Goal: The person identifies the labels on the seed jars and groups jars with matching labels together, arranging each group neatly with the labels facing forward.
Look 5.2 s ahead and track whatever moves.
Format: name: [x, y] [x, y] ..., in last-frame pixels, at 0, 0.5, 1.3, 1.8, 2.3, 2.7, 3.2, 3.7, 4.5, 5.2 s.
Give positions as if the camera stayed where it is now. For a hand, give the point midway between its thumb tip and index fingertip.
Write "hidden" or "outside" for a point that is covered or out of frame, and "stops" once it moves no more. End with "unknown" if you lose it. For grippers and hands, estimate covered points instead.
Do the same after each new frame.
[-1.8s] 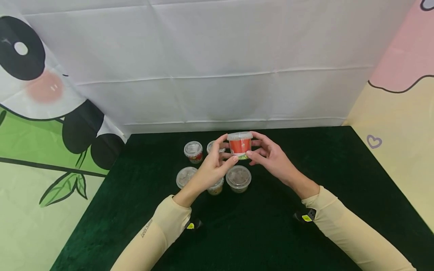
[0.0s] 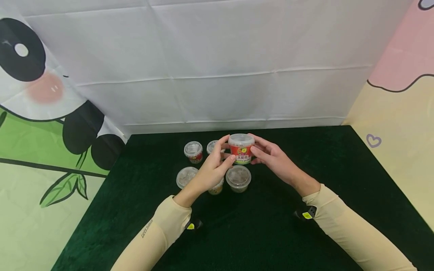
left hand: [226, 145] [226, 145] [227, 145] [226, 146] [229, 142] [229, 137] [229, 134] [229, 137] [231, 145] [231, 146]
right hand: [244, 140] [243, 140] [243, 141] [243, 143] [244, 138] [243, 136] [241, 135] [238, 136] [237, 143] [236, 146]

